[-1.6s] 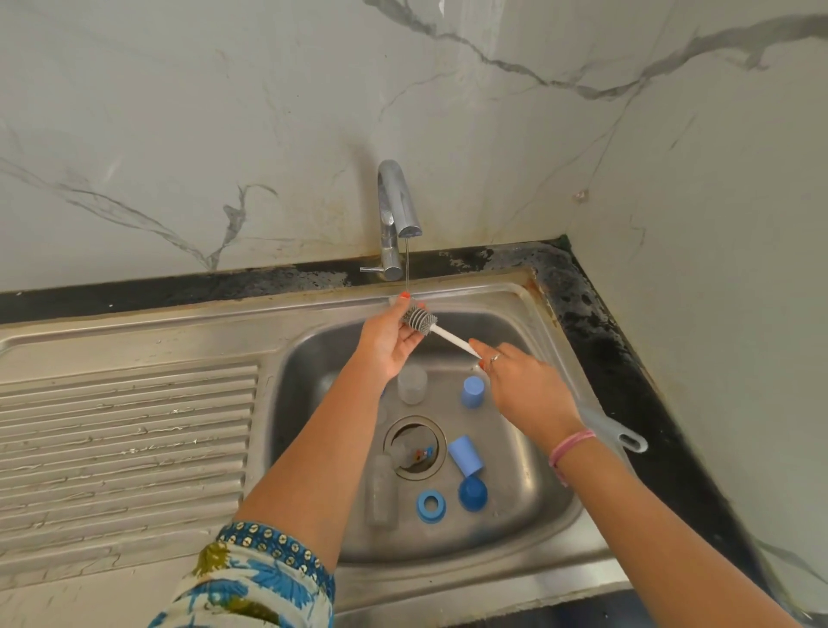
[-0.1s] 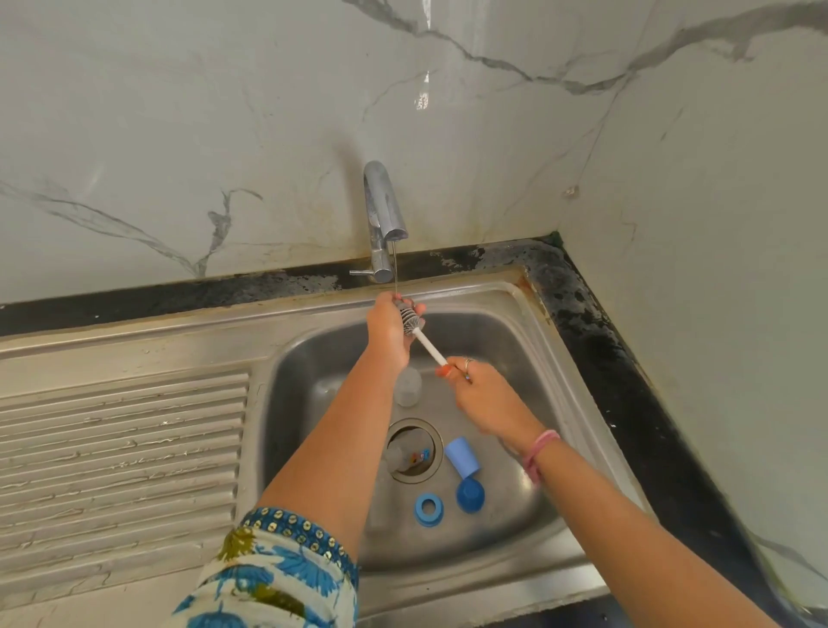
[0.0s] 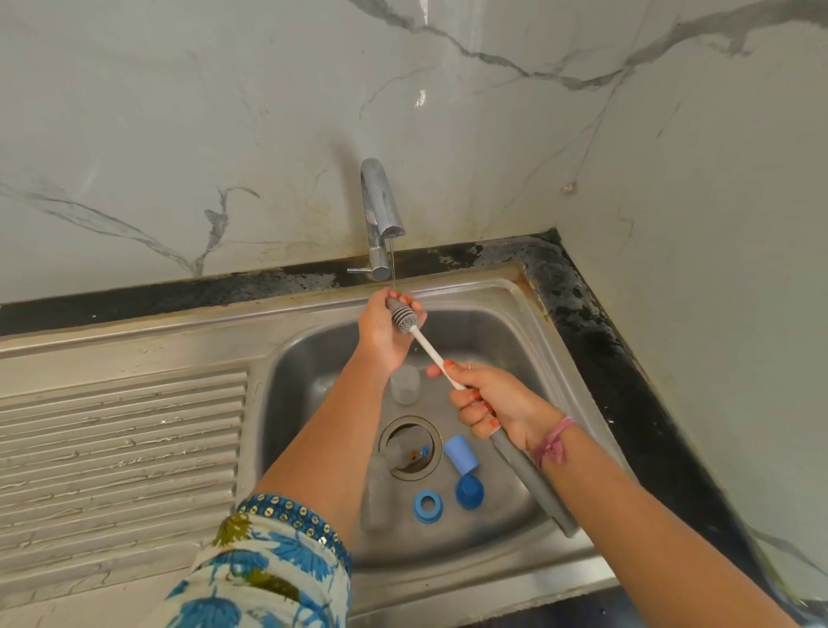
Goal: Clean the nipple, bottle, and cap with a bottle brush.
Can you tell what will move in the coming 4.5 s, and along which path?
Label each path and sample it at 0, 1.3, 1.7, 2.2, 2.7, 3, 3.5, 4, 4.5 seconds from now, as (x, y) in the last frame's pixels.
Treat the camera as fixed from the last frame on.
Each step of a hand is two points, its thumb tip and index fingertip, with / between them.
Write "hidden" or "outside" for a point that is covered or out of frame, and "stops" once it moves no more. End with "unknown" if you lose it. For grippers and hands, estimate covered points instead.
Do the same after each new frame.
white and gray bottle brush: (464, 391) (467, 402) (471, 397) (484, 392) (485, 397) (473, 409) (477, 399) (480, 397) (489, 397)
left hand: (395, 298)/(397, 302) (380, 284)/(391, 301) (380, 282)/(394, 298) (397, 296)/(408, 305) (383, 295)/(400, 307) (388, 283)/(404, 298) (394, 296)/(399, 301) (403, 297)/(411, 300) (395, 295)/(411, 301)
right hand: (446, 367)/(428, 374) (463, 379)/(446, 399) (473, 397)/(477, 425) (482, 403)/(486, 404) (481, 404)/(489, 396) (473, 402)/(471, 435) (484, 401)/(466, 419) (481, 396)/(472, 410) (479, 398)/(478, 397)

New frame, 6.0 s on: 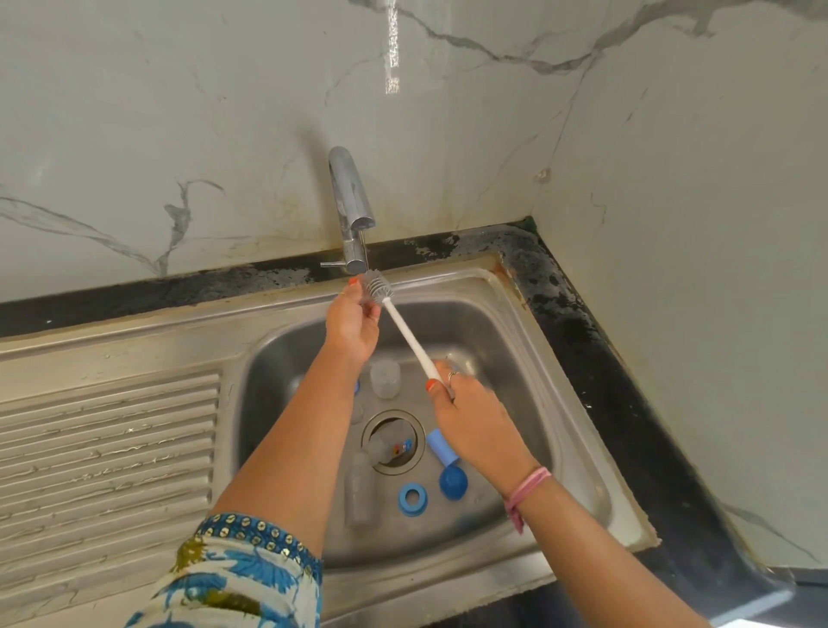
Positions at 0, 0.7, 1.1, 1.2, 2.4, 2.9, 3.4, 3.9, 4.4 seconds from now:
white and gray bottle brush: (435, 375) (439, 367) (446, 364) (444, 366) (423, 364) (450, 360) (433, 364) (422, 370) (432, 355)
left hand: (363, 284)/(368, 279) (371, 294)/(376, 290) (376, 289)/(380, 287) (373, 291)/(380, 286) (364, 298)/(370, 291) (363, 280)/(373, 289) (377, 294)/(382, 290) (375, 308)/(381, 308) (374, 311)/(389, 316)
right hand: (430, 378)/(425, 369) (438, 362)/(425, 372) (442, 364)/(433, 373) (440, 364)/(435, 378) (417, 364)/(418, 383) (446, 362)/(432, 349) (432, 368)/(432, 332) (419, 380)/(421, 350) (426, 353)/(419, 342)

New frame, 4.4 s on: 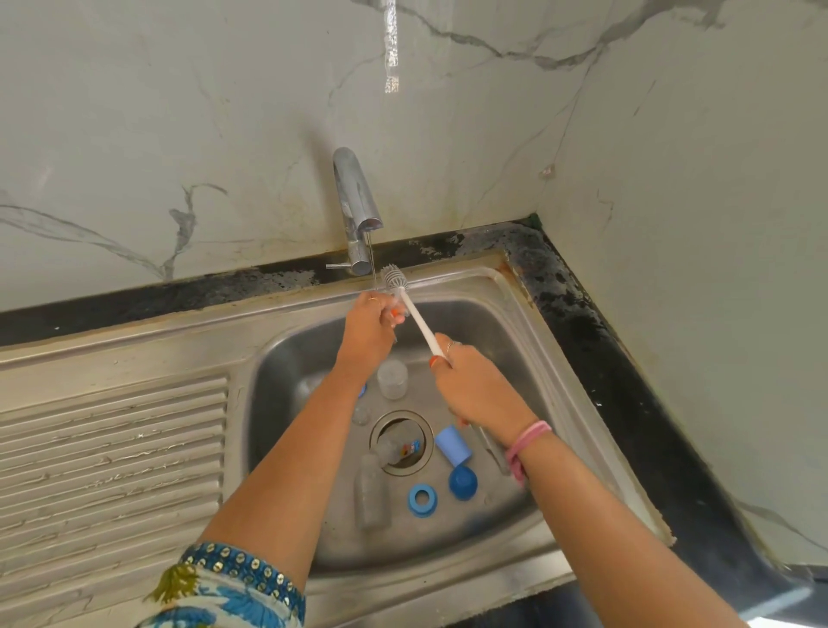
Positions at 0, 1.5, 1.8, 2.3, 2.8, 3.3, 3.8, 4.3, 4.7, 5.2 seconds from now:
white and gray bottle brush: (440, 356) (426, 362) (437, 354) (428, 354) (436, 346) (440, 350) (460, 352) (485, 412) (474, 433) (427, 473)
small clear bottle nipple: (388, 293) (369, 289) (389, 294) (375, 289) (352, 291) (362, 275) (359, 289) (372, 367) (365, 412) (322, 475)
chrome faucet lever: (338, 265) (338, 265) (338, 265) (338, 265) (338, 265) (341, 258) (357, 253) stops
left hand: (381, 312)/(396, 317) (357, 296)/(363, 296) (380, 296)/(389, 302) (366, 292)/(378, 293) (362, 293)/(369, 295) (373, 278)/(380, 286) (375, 284)/(379, 291) (389, 375)/(370, 346) (376, 440)/(357, 393) (331, 497)/(329, 448)
right hand: (435, 353)/(427, 343) (421, 364)/(416, 345) (430, 348)/(426, 329) (424, 348)/(415, 349) (429, 342)/(413, 335) (434, 351)/(423, 335) (453, 353)/(441, 341) (475, 412)/(460, 363) (478, 437)/(457, 389) (432, 486)/(415, 443)

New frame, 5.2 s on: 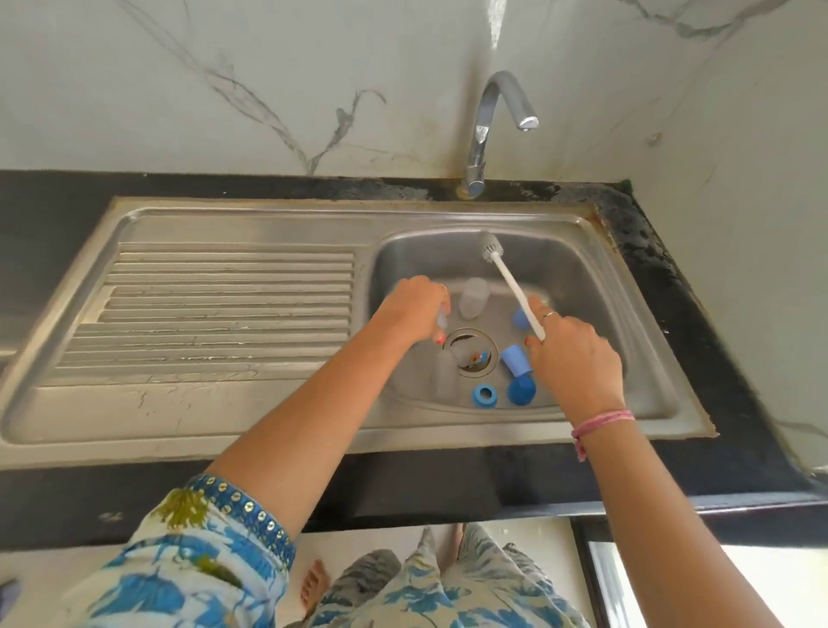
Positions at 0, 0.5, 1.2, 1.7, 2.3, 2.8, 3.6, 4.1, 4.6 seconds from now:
white and gray bottle brush: (534, 325) (425, 344) (362, 345) (360, 352) (429, 371) (545, 355) (586, 338) (577, 319) (578, 296)
small clear bottle nipple: (441, 321) (276, 326) (103, 368) (108, 376) (108, 376) (108, 376) hidden hidden hidden
teal blue bottle screw ring: (484, 395) (484, 395) (484, 395) (484, 395) (484, 395) (484, 395) (484, 395) (503, 374) (488, 228)
left hand: (448, 337)/(447, 306) (289, 351)/(282, 319) (118, 381)/(107, 378) (115, 354)/(91, 324) (231, 326)/(239, 322) (412, 340)/(418, 336) (486, 401)/(480, 395) (510, 377)/(491, 371) (500, 232)/(491, 175)
right hand: (538, 333)/(527, 304) (412, 350)/(420, 336) (349, 352)/(359, 334) (348, 358)/(359, 341) (414, 376)/(422, 362) (537, 365)/(538, 347) (582, 346)/(575, 328) (575, 329)/(570, 311) (569, 302)/(571, 286)

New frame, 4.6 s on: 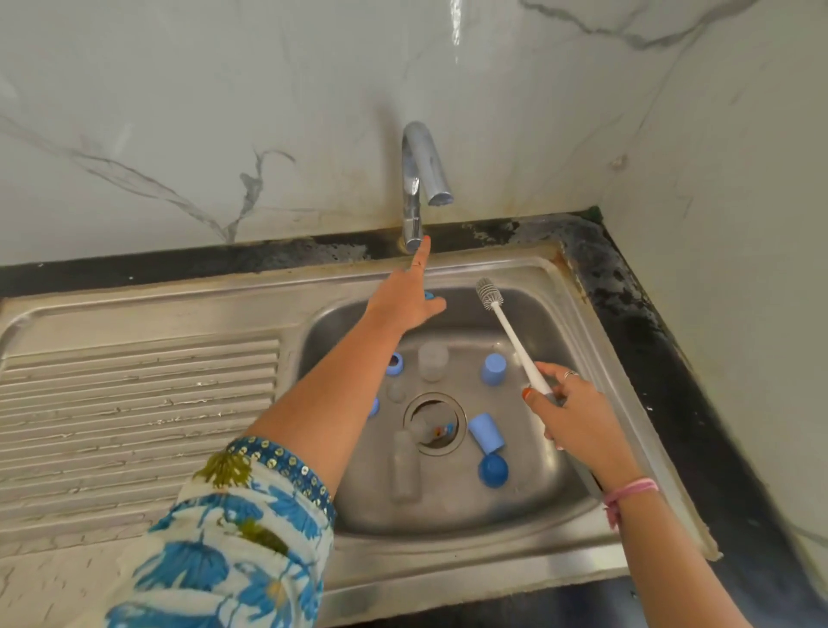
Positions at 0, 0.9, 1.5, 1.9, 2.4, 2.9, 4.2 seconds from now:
white and gray bottle brush: (537, 379) (528, 376) (534, 377) (535, 370) (517, 372) (492, 362) (500, 366)
teal blue bottle screw ring: (428, 297) (428, 290) (428, 285) (437, 290) (441, 279) (444, 263) (438, 269)
chrome faucet lever: (414, 230) (393, 246) stops
left hand: (442, 301)/(425, 234) (434, 288)/(388, 250) (424, 275)/(430, 282) (436, 280)/(441, 284) (445, 253)/(445, 276) (447, 241)/(450, 263) (451, 247)/(446, 255)
right hand: (526, 389)/(528, 365) (517, 385)/(519, 362) (533, 386)/(523, 356) (537, 375)/(525, 335) (515, 377)/(511, 344) (489, 372)/(475, 361) (493, 372)/(483, 356)

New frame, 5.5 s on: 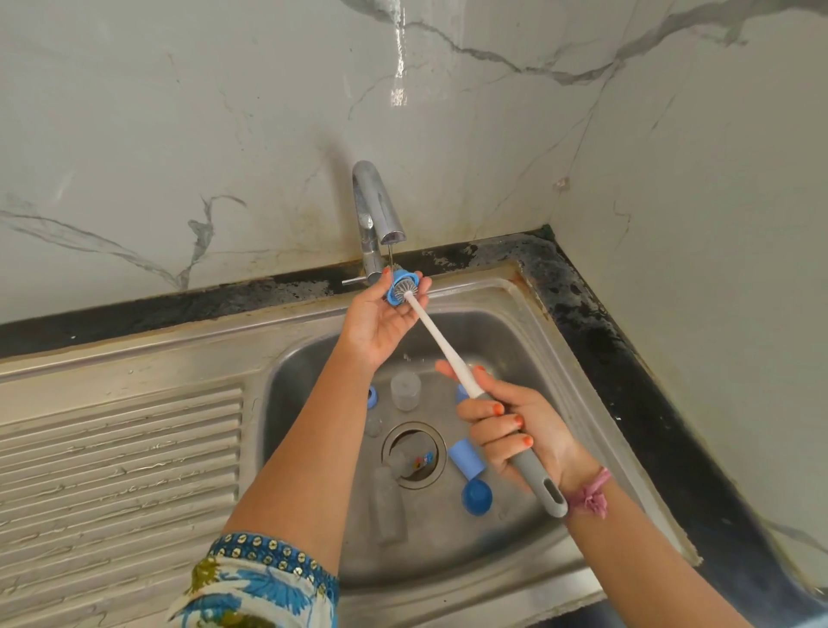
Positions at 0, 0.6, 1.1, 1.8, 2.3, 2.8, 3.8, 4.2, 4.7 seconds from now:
white and gray bottle brush: (467, 381) (473, 383) (514, 379) (465, 380) (460, 392) (462, 381) (461, 378) (457, 381) (461, 373)
teal blue bottle screw ring: (401, 287) (406, 291) (381, 294) (393, 298) (384, 301) (398, 308) (394, 301) (390, 298) (388, 292)
left hand: (396, 274)/(408, 277) (407, 270)/(410, 280) (383, 274)/(387, 285) (377, 273)/(398, 280) (371, 278)/(389, 284) (385, 284)/(401, 296) (387, 273)/(403, 288) (383, 274)/(399, 286) (379, 271)/(396, 280)
right hand: (470, 372)/(434, 367) (471, 383)/(460, 360) (505, 379)/(492, 352) (461, 382)/(459, 336) (457, 399)/(454, 362) (457, 380)/(457, 343) (449, 374)/(448, 341) (448, 381)/(449, 347) (452, 368)/(451, 334)

